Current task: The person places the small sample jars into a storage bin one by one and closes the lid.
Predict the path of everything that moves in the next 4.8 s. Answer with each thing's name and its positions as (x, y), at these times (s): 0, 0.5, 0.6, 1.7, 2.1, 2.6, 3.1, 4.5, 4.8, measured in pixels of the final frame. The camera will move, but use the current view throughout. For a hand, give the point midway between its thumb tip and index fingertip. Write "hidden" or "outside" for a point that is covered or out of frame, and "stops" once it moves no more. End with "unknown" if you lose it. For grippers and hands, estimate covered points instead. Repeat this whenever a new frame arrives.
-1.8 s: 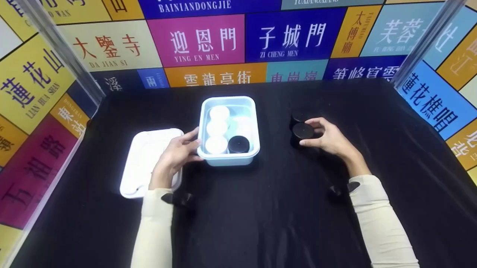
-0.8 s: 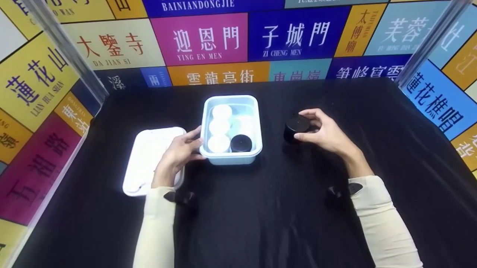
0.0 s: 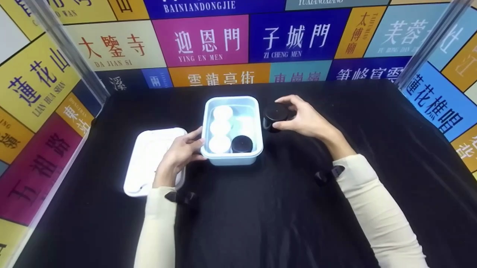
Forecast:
small black round jar: (275, 115) (256, 109) (255, 109) (243, 122) (241, 126) stops
right hand: (279, 111) (259, 104) (256, 104) (248, 121) (248, 125) (247, 123) (248, 115) (303, 105) (306, 107)

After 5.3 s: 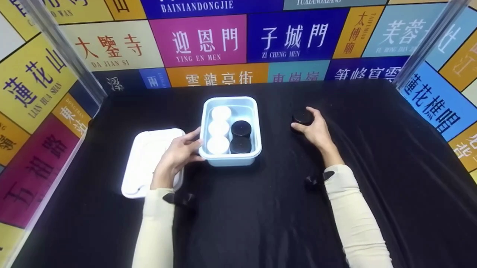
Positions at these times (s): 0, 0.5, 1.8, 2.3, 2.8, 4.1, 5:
small black round jar: (302, 118) (299, 114) (269, 104) (255, 100) (244, 101) (239, 111) (238, 113)
right hand: (305, 112) (301, 109) (272, 98) (258, 94) (247, 96) (246, 106) (242, 106)

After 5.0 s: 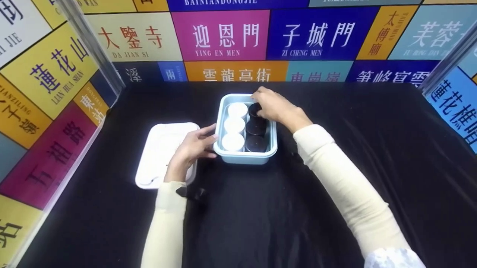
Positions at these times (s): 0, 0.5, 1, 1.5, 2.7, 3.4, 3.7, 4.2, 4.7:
white rectangular plastic lid: (167, 155) (167, 155) (167, 155) (170, 156) (169, 158) (200, 128) (221, 116) (241, 115) (247, 120)
left hand: (222, 127) (197, 128) (163, 140) (150, 150) (147, 160) (173, 127) (197, 115) (219, 112) (226, 115)
right hand: (259, 104) (235, 109) (201, 150) (201, 164) (203, 170) (235, 142) (255, 131) (274, 128) (278, 131)

